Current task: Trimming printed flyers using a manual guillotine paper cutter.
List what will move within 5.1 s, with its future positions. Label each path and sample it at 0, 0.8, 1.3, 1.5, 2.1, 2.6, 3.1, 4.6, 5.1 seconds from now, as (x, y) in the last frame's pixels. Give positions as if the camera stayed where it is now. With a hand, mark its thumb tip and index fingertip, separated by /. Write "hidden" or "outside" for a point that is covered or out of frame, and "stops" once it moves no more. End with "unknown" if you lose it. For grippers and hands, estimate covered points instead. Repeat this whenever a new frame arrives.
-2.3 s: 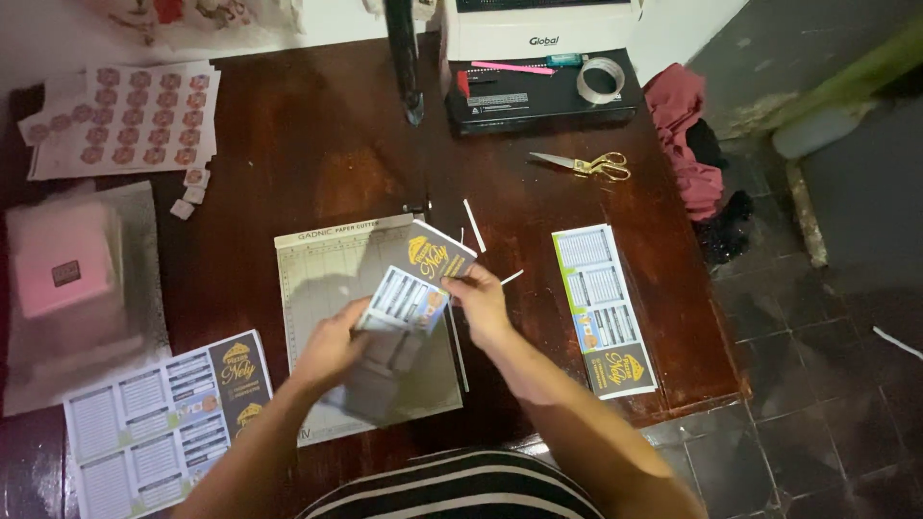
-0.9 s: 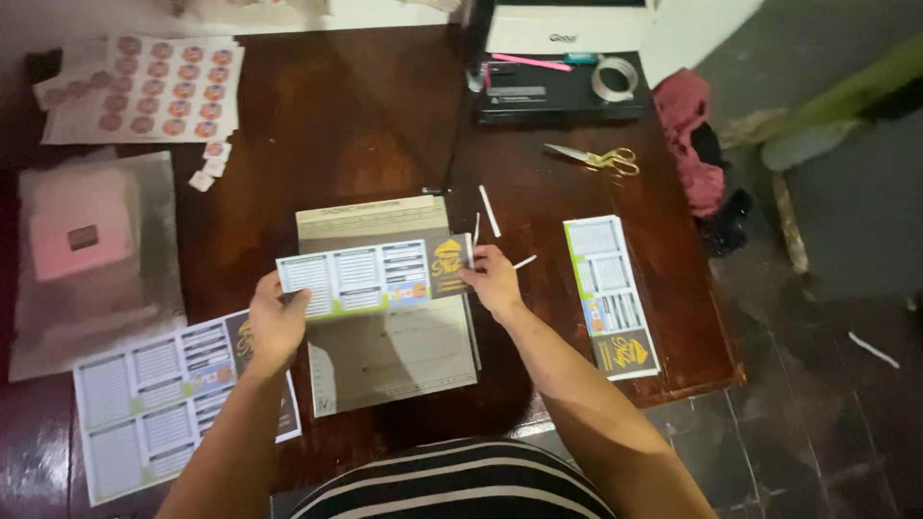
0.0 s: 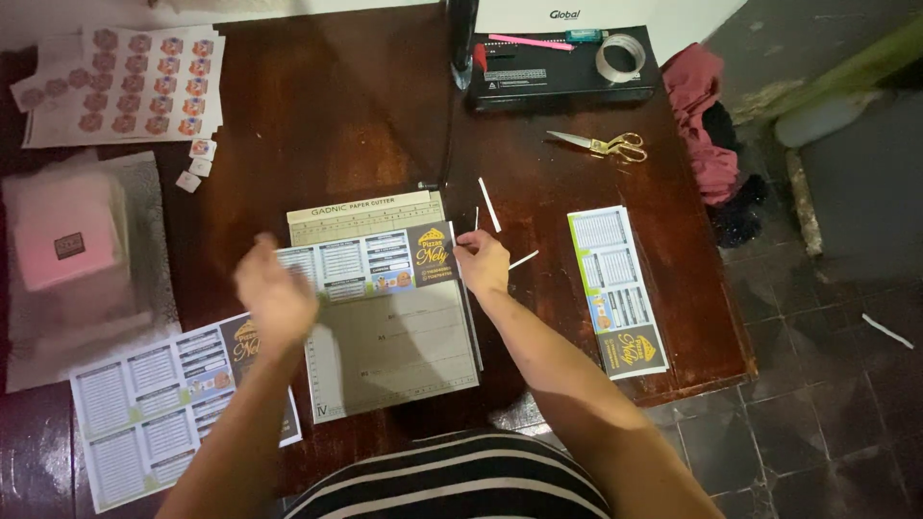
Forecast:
black guillotine cutter blade arm: (460, 69) (460, 69) (460, 69) (460, 69) (460, 69) (460, 69) (460, 69) (447, 101) (482, 307)
left hand: (306, 275)/(283, 244) (437, 285)/(449, 236) (437, 284)/(448, 234) (438, 284)/(448, 233) (436, 283)/(446, 233) (438, 283)/(446, 234) (439, 282)/(445, 233) (441, 278)/(445, 232) (446, 275)/(449, 236)
right hand: (457, 247)/(462, 239) (458, 248)/(457, 231) (457, 252)/(455, 239) (456, 253)/(455, 244) (458, 263)/(453, 252) (458, 263)/(454, 251) (457, 265)/(452, 255) outside/(456, 29) (520, 419)/(514, 333)

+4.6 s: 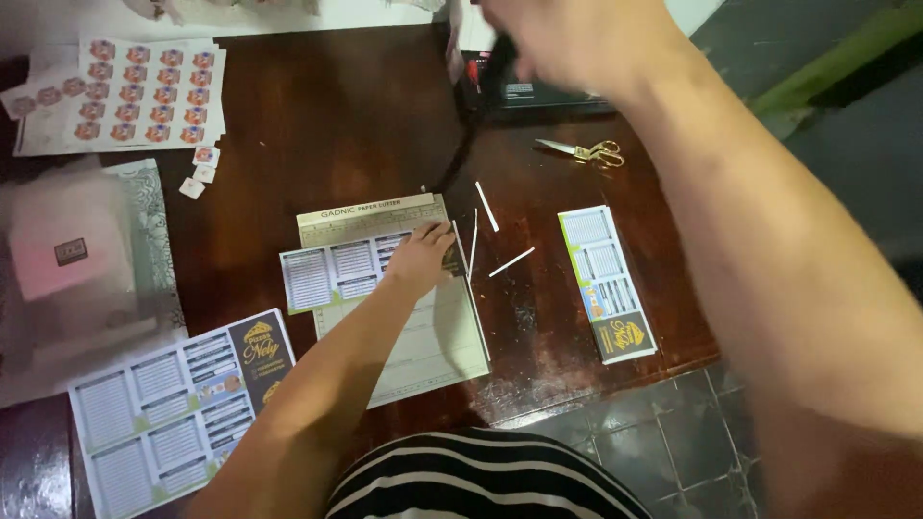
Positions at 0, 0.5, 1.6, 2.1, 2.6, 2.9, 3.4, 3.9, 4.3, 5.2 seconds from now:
printed pizza flyer stack: (371, 267) (377, 270) (364, 271) (366, 268) (361, 272) (370, 266) (375, 271) (509, 213) (570, 186) (554, 181)
black guillotine cutter blade arm: (482, 104) (496, 296) (474, 318) (491, 301) (464, 95) (483, 71) stops
left hand: (447, 279)/(451, 235) (452, 276)/(454, 239) (444, 278)/(443, 250) (443, 276)/(445, 246) (439, 279)/(439, 252) (301, 265)/(280, 247) (307, 290)/(303, 287) (367, 312)/(358, 295) (378, 325)/(370, 306) (376, 324)/(369, 306)
right hand: outside/(508, 39) (547, 392)/(537, 315) (509, 432)/(509, 368) (541, 417)/(520, 326) (478, 18)/(490, 41) (486, 238)/(493, 223) (458, 259)/(459, 254) (573, 217)/(576, 214) (630, 187)/(629, 181) (588, 288)/(642, 266)

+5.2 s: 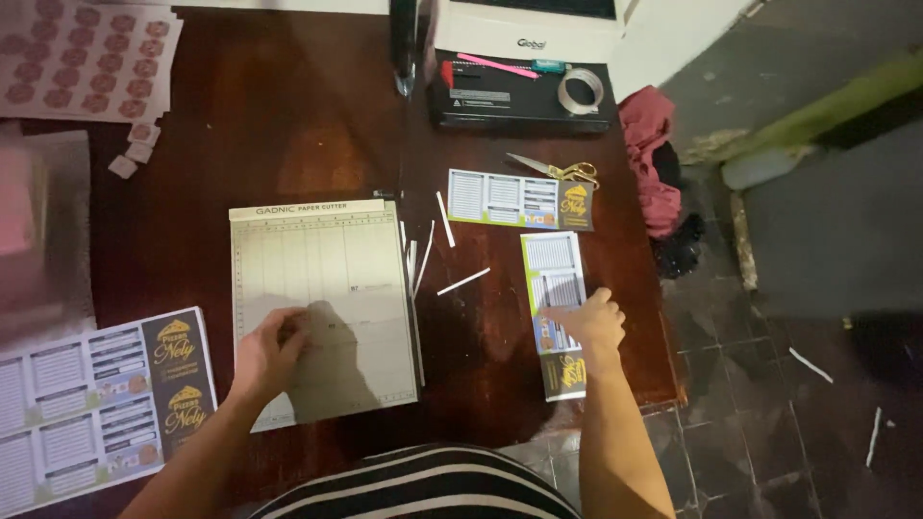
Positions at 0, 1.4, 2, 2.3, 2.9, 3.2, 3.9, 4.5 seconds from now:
printed pizza flyer stack: (557, 313) (257, 330) (276, 318) (274, 314) (287, 306) (294, 301) (295, 288) (301, 278)
left hand: (306, 334)/(302, 314) (240, 301)/(233, 293) (256, 301)/(245, 285) (242, 302)/(233, 284) (247, 309)/(228, 296) (248, 304)/(228, 289) (391, 296)/(405, 254) (392, 297)/(407, 251)
right hand: (542, 316)/(603, 298) (416, 321)/(416, 307) (406, 316)/(412, 308) (413, 303)/(416, 294) (419, 280)/(425, 274) (420, 275)/(423, 270) (416, 262)/(417, 258) (413, 259)/(413, 254)

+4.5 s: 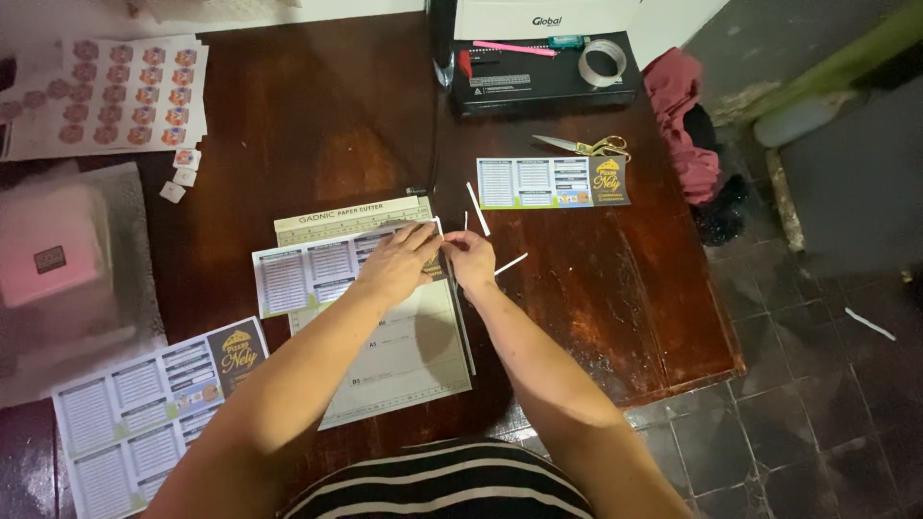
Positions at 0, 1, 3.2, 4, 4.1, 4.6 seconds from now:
black guillotine cutter blade arm: (443, 68) (443, 68) (425, 114) (455, 326) stops
right hand: (444, 244)/(443, 240) (448, 270)/(448, 258) (425, 14)/(438, 9) (496, 446)/(491, 364) (497, 449)/(492, 367) (472, 456)/(490, 382)

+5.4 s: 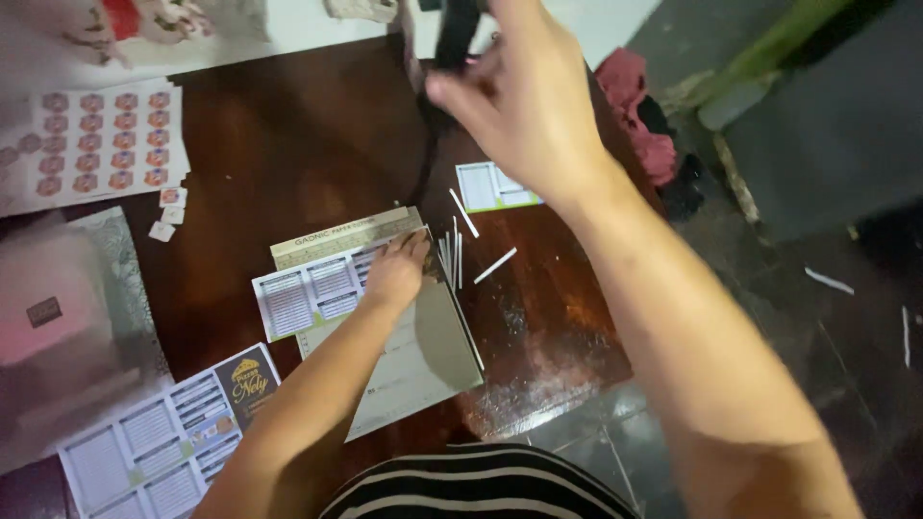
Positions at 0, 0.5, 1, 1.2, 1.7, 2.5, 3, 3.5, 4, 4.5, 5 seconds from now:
printed pizza flyer stack: (346, 284) (354, 278) (353, 279) (360, 281) (427, 297) (438, 303) (437, 304) (436, 302) (437, 301) stops
black guillotine cutter blade arm: (437, 104) (467, 115) stops
left hand: (424, 269)/(425, 240) (295, 281)/(242, 267) (288, 297)/(282, 291) (292, 287)/(292, 278) (376, 267)/(340, 239) (410, 275)/(401, 242) (441, 296)/(443, 234) (441, 295)/(443, 233) (443, 296)/(443, 232) stops
right hand: (438, 86)/outside (449, 252)/(455, 230) (434, 254)/(442, 220) (421, 252)/(419, 210) (439, 282)/(439, 278) (465, 284)/(458, 261) (460, 285)/(454, 261) (461, 285)/(456, 262) (460, 285)/(456, 260) (485, 328)/(485, 311) (491, 348)/(491, 340)

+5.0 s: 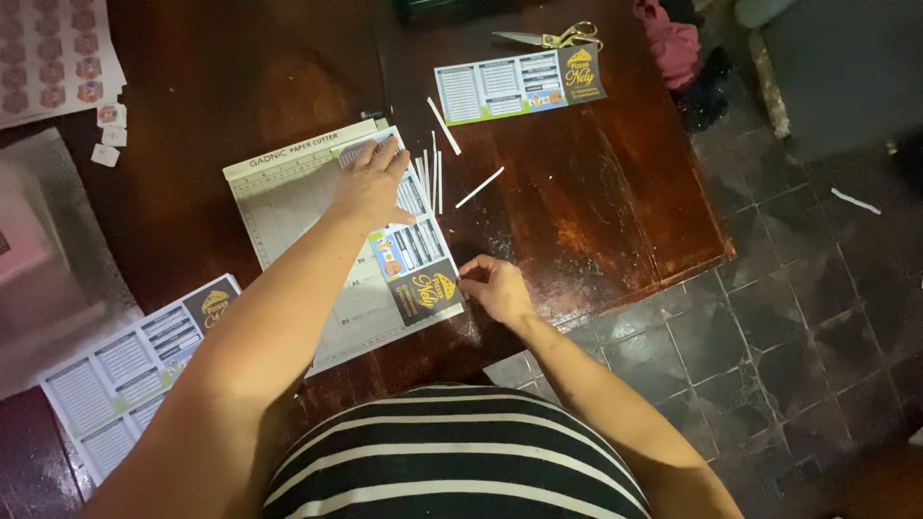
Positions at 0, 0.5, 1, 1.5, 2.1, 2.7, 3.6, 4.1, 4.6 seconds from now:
black guillotine cutter blade arm: (381, 29) (381, 29) (381, 29) (381, 29) (381, 29) (381, 29) (381, 29) outside (368, 105)
left hand: (408, 225)/(403, 151) (406, 227)/(404, 152) (407, 227)/(399, 151) (410, 233)/(400, 151) (413, 237)/(401, 151) (410, 239)/(396, 159) (411, 240)/(396, 160) (418, 237)/(397, 153) (422, 245)/(397, 153)
right hand: (463, 284)/(463, 276) (460, 286)/(461, 281) (459, 288)/(462, 281) (459, 286)/(449, 257) (461, 290)/(451, 257) (411, 154)/(416, 142) (406, 147)/(407, 139) outside (435, 88)/(483, 80)

